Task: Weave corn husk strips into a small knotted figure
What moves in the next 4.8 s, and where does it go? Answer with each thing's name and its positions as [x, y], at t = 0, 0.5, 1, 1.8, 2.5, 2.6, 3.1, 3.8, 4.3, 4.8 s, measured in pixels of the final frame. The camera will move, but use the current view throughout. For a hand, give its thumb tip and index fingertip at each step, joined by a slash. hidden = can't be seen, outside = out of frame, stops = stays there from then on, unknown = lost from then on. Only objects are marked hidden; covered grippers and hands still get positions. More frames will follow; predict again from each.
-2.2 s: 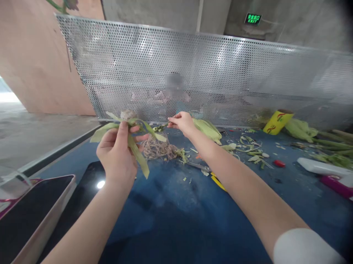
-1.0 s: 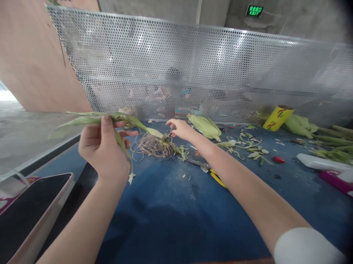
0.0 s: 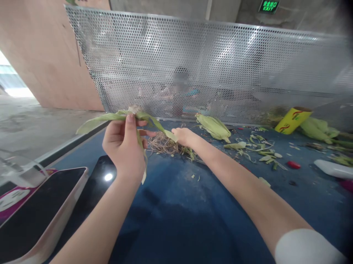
long green corn husk strips knotted together: [134, 116] [121, 113] [121, 113] [130, 115] stops
small green husk knot: [172, 127] [170, 122] [182, 114] hidden hidden hidden hidden hidden hidden hidden
small spiky green husk figure: [190, 153] [190, 153] [190, 153] [190, 153] [189, 151] [188, 151] [189, 150] [193, 138] [197, 139] [196, 139]
left hand: [133, 116]/[136, 125] [116, 112]/[123, 123] [114, 111]/[121, 122] [126, 113]/[130, 122] [126, 115]/[132, 123] [126, 114]/[132, 124] [126, 114]/[133, 122] [127, 112]/[133, 123] [127, 113]/[133, 122] [128, 112]/[132, 124]
right hand: [172, 140]/[171, 137] [172, 122]/[170, 121] [183, 115]/[182, 117] [177, 144]/[177, 140] [189, 152]/[189, 147] [189, 150]/[189, 146] [190, 150]/[191, 147] [198, 141]/[197, 138] [198, 139]/[199, 136] unknown

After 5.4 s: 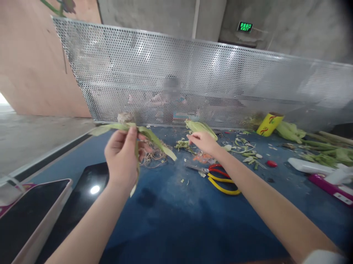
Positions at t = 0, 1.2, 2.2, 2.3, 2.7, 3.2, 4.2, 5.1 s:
long green corn husk strips knotted together: [134, 129] [196, 163] [190, 170] [195, 173] [194, 178] [185, 171] [191, 168] [193, 169]
left hand: [137, 127]/[137, 139] [196, 162]/[194, 168] [196, 172]/[192, 176] [200, 177]/[196, 180] [200, 177]/[193, 182] [190, 168]/[182, 174] [193, 169]/[187, 171] [195, 171]/[188, 169]
right hand: [188, 137]/[190, 147] [201, 160]/[201, 159] [196, 170]/[194, 172] [194, 168]/[194, 177] [191, 168]/[195, 171] [195, 179]/[186, 176] [193, 167]/[193, 168] [194, 168]/[197, 167]

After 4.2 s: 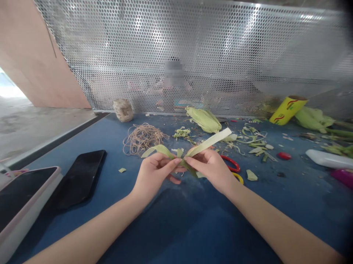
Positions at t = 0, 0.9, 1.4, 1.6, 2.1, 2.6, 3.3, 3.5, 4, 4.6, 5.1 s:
long green corn husk strips knotted together: [182, 161] [184, 162] [185, 162] [181, 162] [179, 162] [187, 167] [188, 173] [188, 173] [186, 175] [190, 172] [197, 181]
left hand: [183, 161]/[178, 163] [185, 164]/[179, 161] [185, 165]/[178, 163] [183, 162]/[176, 161] [184, 166]/[180, 166] [189, 170]/[187, 171] [192, 176]/[190, 178] [192, 176]/[190, 178] [194, 179]/[190, 181] [191, 169]/[191, 178] [198, 181]/[196, 191]
right hand: [184, 159]/[184, 160] [185, 160]/[189, 159] [186, 158]/[191, 156] [185, 165]/[194, 144] [188, 170]/[180, 169] [188, 161]/[190, 163] [197, 175]/[202, 175] [205, 176]/[209, 182] [188, 176]/[188, 175] [192, 159]/[190, 166] [190, 160]/[183, 154]

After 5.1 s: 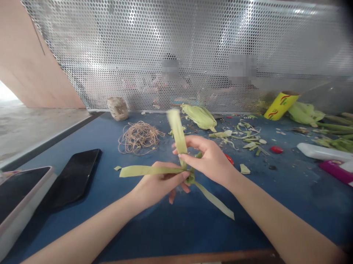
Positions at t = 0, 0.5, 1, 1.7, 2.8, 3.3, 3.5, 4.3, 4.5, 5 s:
long green corn husk strips knotted together: [189, 176] [190, 177] [184, 173] [180, 171] [181, 169] [179, 168] [181, 169] [180, 163] [180, 163] [178, 160]
left hand: [191, 176]/[189, 186] [191, 176]/[189, 188] [186, 172]/[182, 181] [183, 168]/[181, 175] [181, 182]/[183, 178] [184, 179]/[182, 179] [184, 179]/[182, 182] [182, 172]/[182, 173] [182, 172]/[181, 173] [179, 166]/[180, 168]
right hand: [182, 156]/[175, 150] [184, 159]/[170, 161] [188, 169]/[177, 164] [189, 166]/[177, 165] [189, 170]/[189, 178] [188, 171]/[191, 181] [189, 177]/[190, 184] [188, 165]/[187, 171] [188, 164]/[188, 170] [188, 164]/[186, 168]

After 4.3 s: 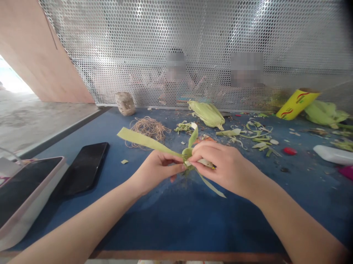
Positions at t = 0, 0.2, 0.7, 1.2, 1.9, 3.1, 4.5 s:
long green corn husk strips knotted together: [187, 159] [187, 159] [185, 156] [187, 154] [187, 153] [187, 151] [192, 156]
left hand: [189, 169]/[189, 170] [189, 168]/[188, 170] [186, 162]/[187, 164] [185, 162]/[188, 164] [178, 157]/[188, 156] [177, 159]/[188, 155] [187, 161]/[183, 145]
right hand: [196, 162]/[195, 168] [196, 161]/[195, 167] [196, 161]/[194, 165] [197, 158]/[197, 166] [197, 157]/[194, 164] [194, 155]/[190, 160] [189, 172]/[182, 144]

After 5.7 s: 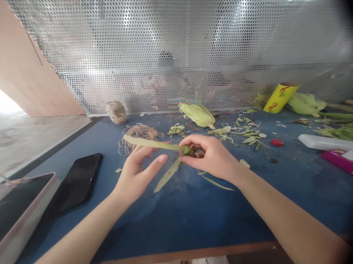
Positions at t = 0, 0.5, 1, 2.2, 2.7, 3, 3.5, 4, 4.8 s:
long green corn husk strips knotted together: [186, 151] [182, 155] [184, 153] [170, 163] [166, 162] [167, 156] [165, 160] [167, 158] [170, 162]
left hand: [164, 157]/[169, 149] [156, 146]/[161, 148] [172, 165]/[169, 170] [174, 164]/[166, 171] [165, 158]/[167, 161] [172, 159]/[171, 157] [169, 160]/[166, 160] [170, 165]/[167, 159] [164, 157]/[162, 173]
right hand: [181, 161]/[179, 152] [176, 160]/[178, 162] [181, 160]/[181, 158] [177, 167]/[172, 163] [182, 163]/[177, 158] [182, 158]/[180, 154] [181, 171]/[190, 179] [181, 162]/[186, 159] [175, 169]/[178, 175]

